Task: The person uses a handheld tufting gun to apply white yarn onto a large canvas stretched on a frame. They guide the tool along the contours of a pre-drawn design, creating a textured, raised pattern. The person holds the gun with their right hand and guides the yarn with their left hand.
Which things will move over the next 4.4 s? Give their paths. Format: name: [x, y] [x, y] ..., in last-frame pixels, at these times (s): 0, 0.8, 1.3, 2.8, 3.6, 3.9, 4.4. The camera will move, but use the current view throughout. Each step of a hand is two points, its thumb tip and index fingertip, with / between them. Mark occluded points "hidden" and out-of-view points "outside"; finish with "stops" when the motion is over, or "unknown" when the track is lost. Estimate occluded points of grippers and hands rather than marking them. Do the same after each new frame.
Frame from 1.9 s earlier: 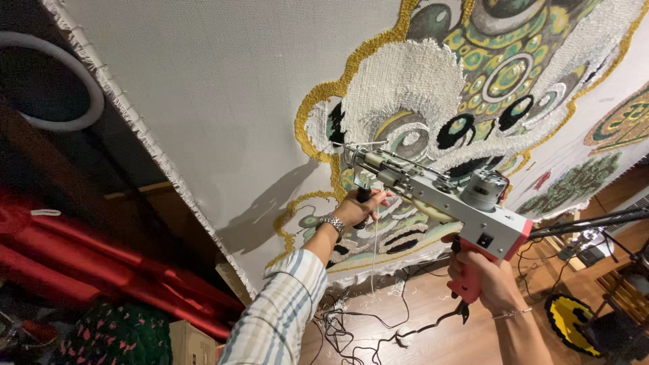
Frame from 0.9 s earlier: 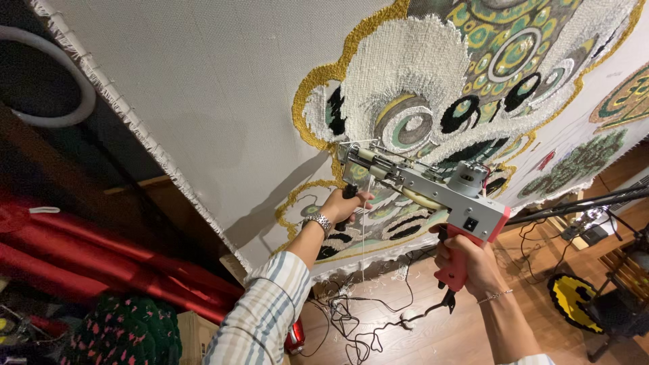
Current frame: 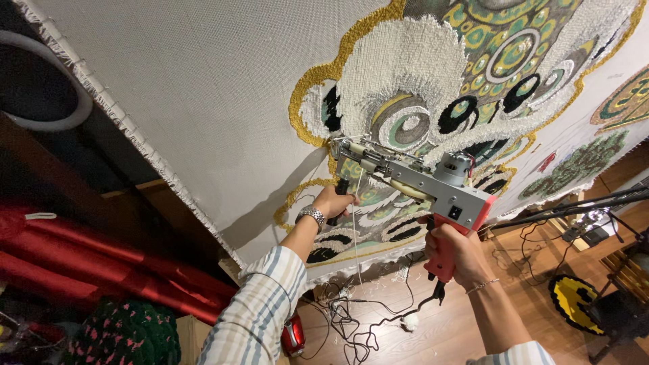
grey and red tufting gun: [431, 187] [389, 190] [390, 188] [456, 198] [459, 201] [446, 200] [440, 199]
left hand: [357, 200]/[355, 204] [313, 171]/[306, 169] [310, 167]/[306, 166] [383, 181]/[382, 180] [380, 187]/[386, 192] [372, 197]/[373, 200] [369, 197]/[370, 200]
right hand: [436, 233]/[422, 224] [390, 225]/[390, 224] [388, 225]/[389, 223] [457, 248]/[440, 230] [462, 251]/[443, 234] [450, 249]/[433, 233] [445, 245]/[428, 231]

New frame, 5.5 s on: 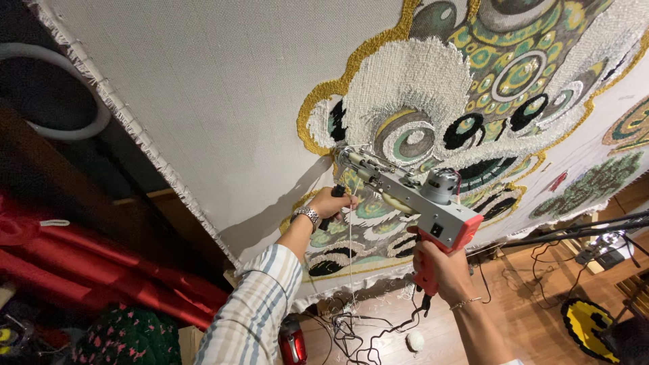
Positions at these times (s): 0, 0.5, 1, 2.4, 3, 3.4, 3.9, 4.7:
grey and red tufting gun: [418, 201] [399, 201] [400, 203] [447, 210] [456, 214] [400, 219] [342, 242] [338, 251]
left hand: [355, 198]/[353, 205] [332, 184]/[320, 184] [329, 181]/[320, 182] [380, 195]/[384, 194] [386, 194]/[388, 193] [337, 215]/[338, 223] [294, 234]/[297, 250] [288, 246]/[292, 252]
right hand: [420, 245]/[410, 232] [394, 239]/[397, 242] [394, 241]/[392, 239] [454, 257]/[441, 242] [464, 263]/[447, 248] [486, 240]/[423, 225] [348, 175]/[347, 173] [345, 188]/[348, 189]

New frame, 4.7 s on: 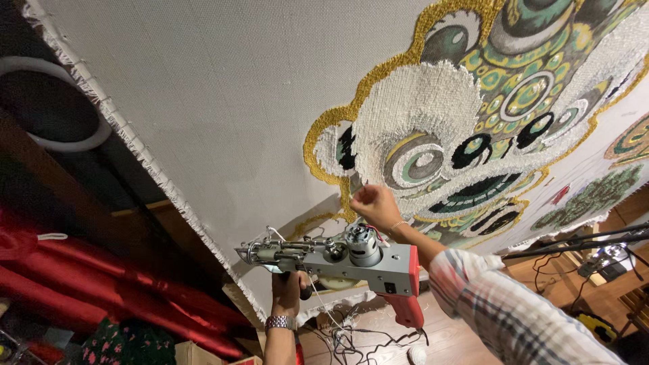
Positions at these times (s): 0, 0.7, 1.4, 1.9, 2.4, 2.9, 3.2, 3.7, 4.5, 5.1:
grey and red tufting gun: [343, 266] [408, 234] [482, 258] [479, 253] [467, 240] [459, 235] [457, 231] [429, 221] [411, 223] [410, 225]
left hand: [292, 260]/[296, 266] [340, 239]/[339, 240] [395, 235]/[388, 238] [393, 233]/[394, 239] [386, 227]/[388, 231] [383, 224]/[385, 232] [382, 221]/[385, 227] [374, 210]/[371, 214] [344, 202]/[336, 204] [343, 201]/[337, 205]
right hand: [351, 202]/[354, 204] [486, 271]/[438, 253] [489, 295]/[488, 296] [481, 291]/[483, 291] [467, 276]/[467, 280] [462, 270]/[463, 274] [459, 265]/[461, 270] [427, 256]/[433, 264] [405, 258]/[413, 270] [404, 257]/[411, 270]

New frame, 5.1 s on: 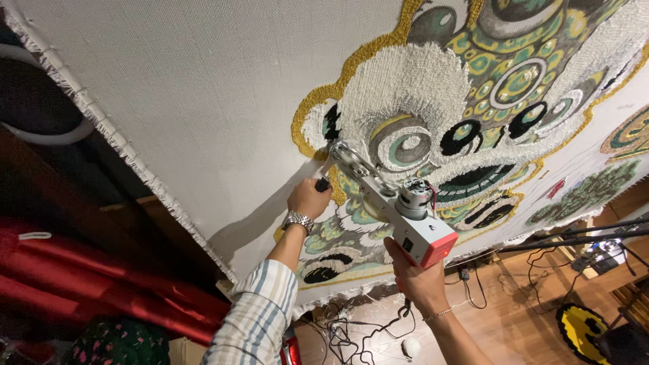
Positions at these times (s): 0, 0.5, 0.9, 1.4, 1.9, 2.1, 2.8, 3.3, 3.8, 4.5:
grey and red tufting gun: [396, 210] [408, 209] [406, 207] [391, 203] [431, 211] [453, 219] [457, 224] [445, 222] [439, 219] [399, 210]
left hand: [331, 188]/[325, 193] [352, 188]/[346, 194] [361, 183]/[358, 190] [345, 178]/[332, 188] [376, 193]/[372, 188] [385, 200]/[384, 199] [384, 202]/[384, 202] [378, 214]/[381, 215] [375, 211]/[375, 216] [352, 189]/[345, 204]
right hand: [389, 241]/[396, 253] [403, 246]/[405, 248] [400, 248]/[404, 248] [383, 236]/[389, 243] [432, 255]/[430, 249] [451, 261]/[449, 258] [455, 266]/[448, 253] [446, 264]/[439, 256] [440, 260]/[431, 253] [396, 247]/[397, 252]

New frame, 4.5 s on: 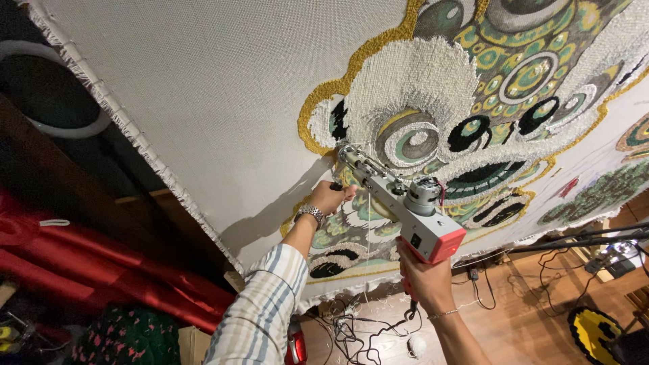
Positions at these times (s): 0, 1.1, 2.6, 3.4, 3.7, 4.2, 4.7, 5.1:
grey and red tufting gun: [405, 207] [423, 210] [440, 218] [409, 211] [402, 210] [401, 207] [418, 210] [464, 224]
left hand: [357, 186]/[350, 200] [373, 191]/[371, 200] [378, 208]/[381, 210] [366, 191]/[361, 198] [362, 187]/[358, 194] [360, 180]/[357, 186] [371, 185]/[366, 187] [389, 198]/[389, 199]
right hand: [400, 244]/[402, 249] [423, 254]/[419, 242] [443, 260]/[434, 252] [410, 251]/[411, 247] [401, 248]/[400, 245] [400, 243]/[404, 239] [418, 254]/[418, 243] [460, 269]/[450, 252]

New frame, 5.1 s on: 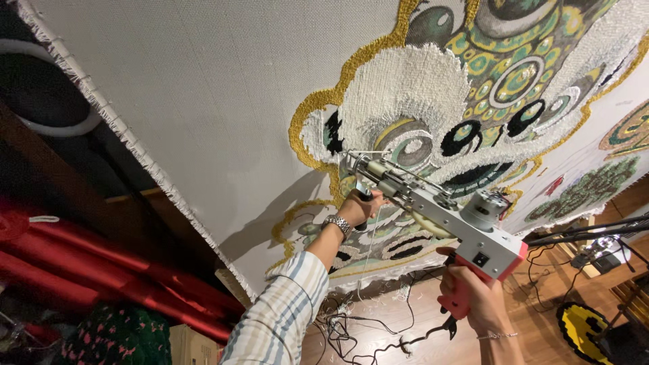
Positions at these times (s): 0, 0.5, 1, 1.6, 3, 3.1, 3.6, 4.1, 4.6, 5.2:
grey and red tufting gun: [454, 223] [446, 226] [464, 226] [461, 226] [451, 229] [452, 231] [444, 225] [441, 222] [446, 227] [440, 216]
left hand: [381, 198]/[381, 199] [381, 205]/[379, 204] [338, 162]/[331, 161] [339, 165]/[332, 169] [383, 214]/[376, 208] [382, 211]/[381, 213] [379, 214]/[376, 216] [377, 213]/[371, 220] [382, 214]/[378, 221] [376, 207]/[374, 211]
right hand: [451, 268]/[441, 251] [446, 271]/[437, 258] [459, 272]/[450, 258] [458, 272]/[449, 260] [451, 276]/[437, 265] [452, 276]/[438, 266] [444, 269]/[433, 260] [439, 265]/[429, 256] [447, 272]/[436, 261] [440, 260]/[432, 250]

